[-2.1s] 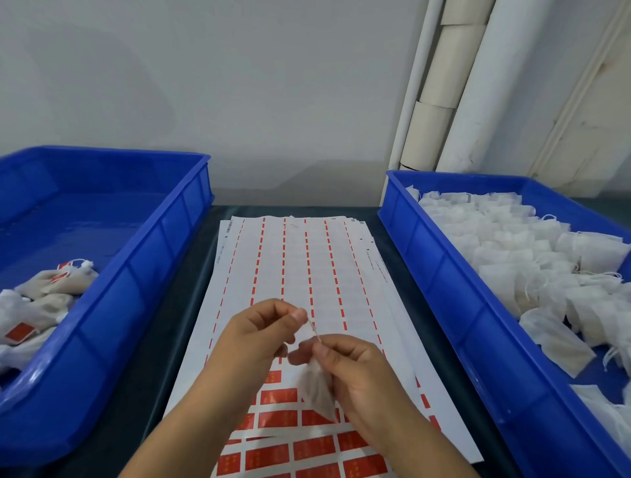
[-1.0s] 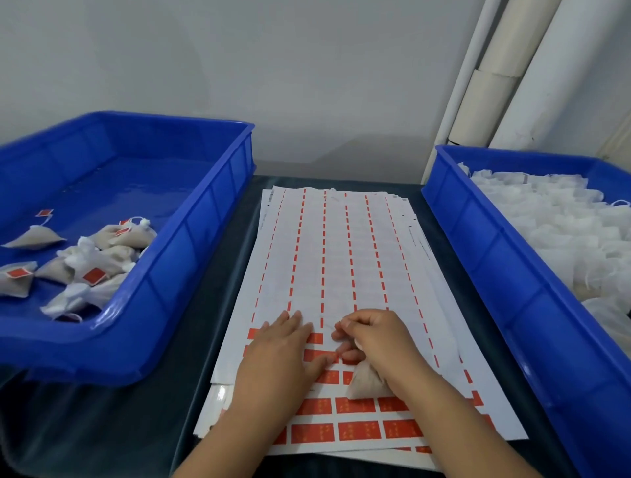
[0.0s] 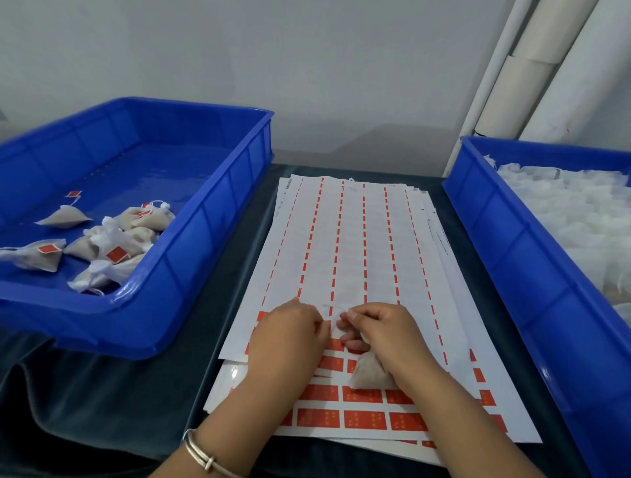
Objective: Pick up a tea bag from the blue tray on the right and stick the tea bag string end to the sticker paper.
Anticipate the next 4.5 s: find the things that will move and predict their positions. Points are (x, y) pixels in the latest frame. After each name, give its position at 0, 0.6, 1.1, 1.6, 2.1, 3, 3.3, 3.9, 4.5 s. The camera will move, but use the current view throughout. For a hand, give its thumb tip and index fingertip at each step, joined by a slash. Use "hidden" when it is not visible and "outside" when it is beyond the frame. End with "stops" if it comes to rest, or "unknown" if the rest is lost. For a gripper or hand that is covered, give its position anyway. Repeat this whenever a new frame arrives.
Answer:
white drawstring tea bag: (369, 372) (367, 372) (335, 359) (336, 365) (345, 366) (355, 373) (353, 374) (351, 372) (309, 318)
red sticker label: (324, 326) (281, 288) (325, 290) (331, 288) (339, 293) (340, 306) (341, 308) (339, 301) (334, 266)
left hand: (327, 309)/(322, 320) (268, 281)/(275, 284) (317, 295)/(334, 288) (317, 299)/(336, 292) (325, 303)/(344, 295) (337, 307)/(344, 334) (344, 309)/(349, 326) (333, 302)/(348, 305) (330, 258)/(335, 263)
right hand: (344, 308)/(337, 314) (354, 295)/(344, 307) (337, 290)/(324, 309) (335, 291)/(320, 322) (340, 296)/(323, 316) (335, 305)/(328, 339) (336, 310)/(325, 337) (343, 303)/(334, 321) (344, 276)/(341, 270)

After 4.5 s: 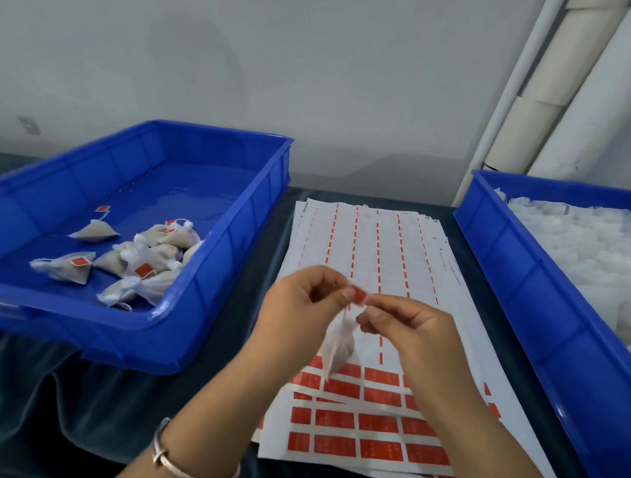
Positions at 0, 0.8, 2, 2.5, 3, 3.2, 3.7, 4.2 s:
white drawstring tea bag: (337, 345) hidden hidden hidden (207, 227) stops
red sticker label: (357, 295) hidden hidden hidden hidden hidden hidden (209, 216)
white drawstring tea bag: hidden hidden outside outside (455, 334) (431, 351) (409, 354) (420, 337)
left hand: (353, 286)/(357, 291) (194, 191)/(196, 196) (444, 367)/(442, 345) (446, 346)/(449, 333) (438, 321)/(435, 276) (389, 322)/(393, 310) (388, 328)/(397, 329) (355, 284)/(364, 282)
right hand: (365, 304)/(364, 299) (359, 318)/(348, 314) outside outside (469, 301)/(476, 326) (443, 318)/(445, 333) (378, 341)/(383, 326) (400, 332)/(405, 332)

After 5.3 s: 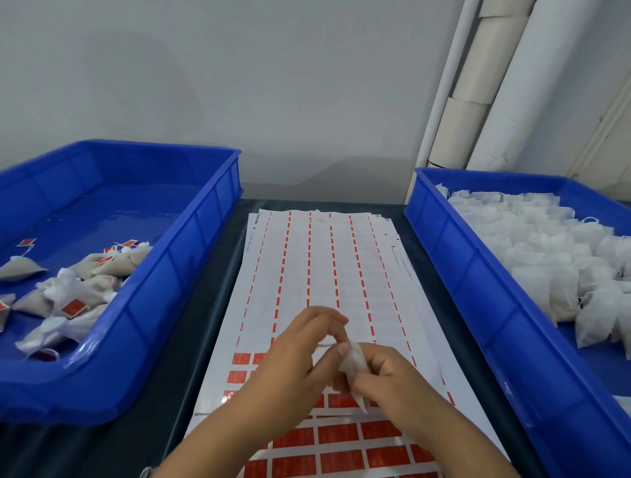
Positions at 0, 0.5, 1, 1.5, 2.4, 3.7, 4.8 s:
white drawstring tea bag: (355, 368) (353, 356) (350, 354) (354, 362) (347, 365) (371, 380) (385, 397)
left hand: (349, 339)/(355, 346) (329, 327)/(336, 338) (322, 318)/(330, 329) (326, 313)/(334, 321) (327, 309)/(330, 316) (329, 339)/(325, 350) (269, 329)/(274, 318)
right hand: (335, 365)/(324, 378) (328, 360)/(337, 351) (334, 352)/(338, 344) (327, 353)/(329, 335) (329, 357)/(326, 360) (356, 380)/(342, 372) (357, 341)/(344, 344)

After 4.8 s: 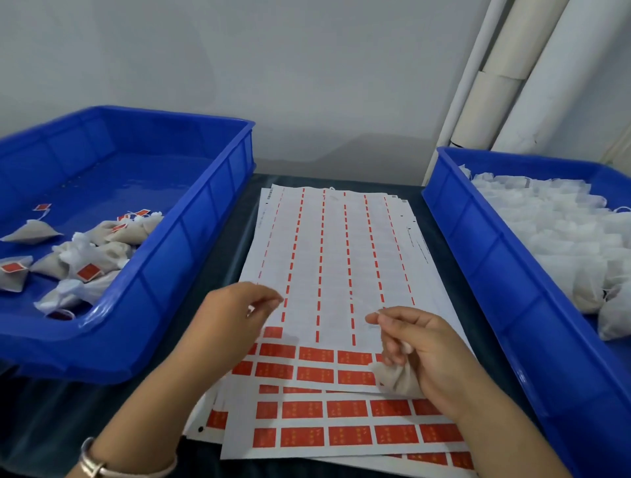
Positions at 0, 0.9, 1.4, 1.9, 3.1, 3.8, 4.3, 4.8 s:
white drawstring tea bag: (396, 376) (307, 356) (307, 356) (311, 360) (311, 361) (306, 362) (290, 378) (299, 369)
red sticker label: (272, 332) (272, 332) (272, 332) (272, 332) (273, 335) (222, 298) (271, 313) (273, 324)
left hand: (280, 303)/(285, 293) (289, 336)/(283, 309) (290, 330)/(287, 327) (285, 342)/(282, 318) (279, 321)/(275, 324) (210, 289)/(218, 291) (261, 307)/(280, 313) (275, 309)/(292, 311)
right hand: (370, 320)/(356, 322) (296, 305)/(284, 307) (299, 306)/(285, 314) (301, 306)/(290, 308) (300, 308)/(290, 310) (286, 309)/(280, 313) (289, 300)/(271, 316) (290, 306)/(283, 313)

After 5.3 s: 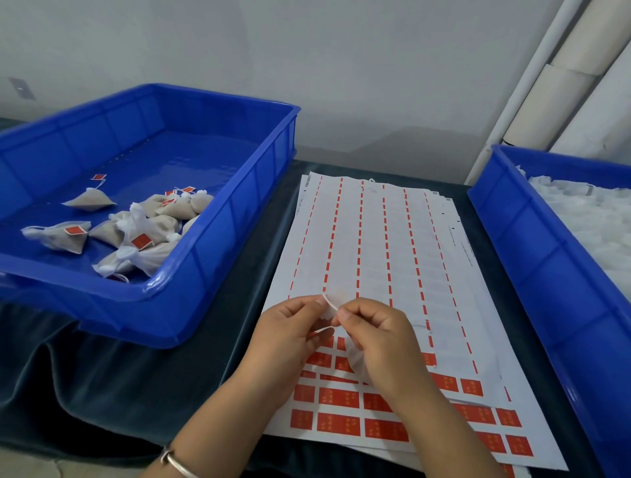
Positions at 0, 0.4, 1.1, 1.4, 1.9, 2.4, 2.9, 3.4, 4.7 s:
white drawstring tea bag: (356, 360) (361, 363) (368, 367) (372, 366) (373, 377) (370, 384) (372, 378) (328, 250) hidden
red sticker label: (332, 304) (335, 309) (336, 313) (340, 307) (349, 314) (348, 302) (354, 303) (335, 163) hidden
left hand: (323, 296)/(340, 304) (327, 296)/(345, 305) (331, 300)/(348, 314) (332, 303)/(347, 308) (346, 328)/(363, 314) (350, 304)/(365, 322) (351, 302)/(358, 328) (341, 170)/(340, 177) (464, 367)/(461, 326)
right hand: (338, 305)/(328, 326) (338, 305)/(334, 327) (336, 309)/(336, 328) (345, 305)/(344, 312) (354, 312)/(363, 335) (350, 319)/(353, 335) (351, 300)/(352, 305) (404, 275)/(393, 245) outside

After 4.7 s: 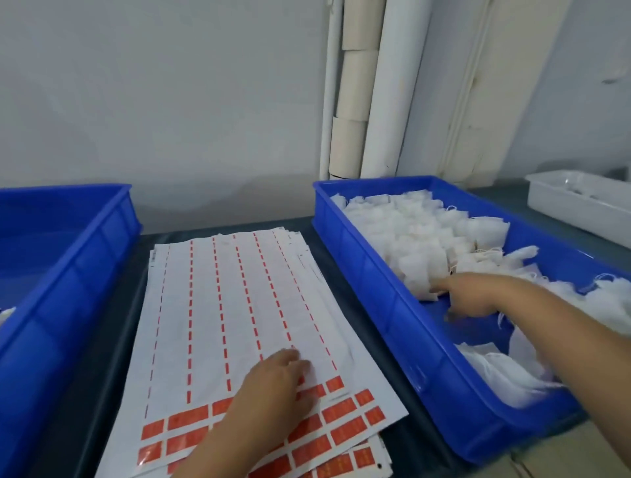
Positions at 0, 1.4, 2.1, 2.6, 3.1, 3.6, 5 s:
white drawstring tea bag: hidden (253, 377) (226, 401) (225, 408) (226, 410) (216, 400) (239, 398)
left hand: (322, 382)/(316, 345) (251, 328)/(245, 315) (226, 352)/(231, 347) (240, 364)/(238, 373) (232, 363)/(233, 372) (196, 334)/(208, 339) (219, 364)/(218, 376)
right hand: (444, 321)/(425, 291) (232, 358)/(243, 325) (257, 351)/(253, 367) (279, 331)/(278, 349) (298, 324)/(292, 320) (200, 385)/(204, 387) (210, 393)/(220, 365)

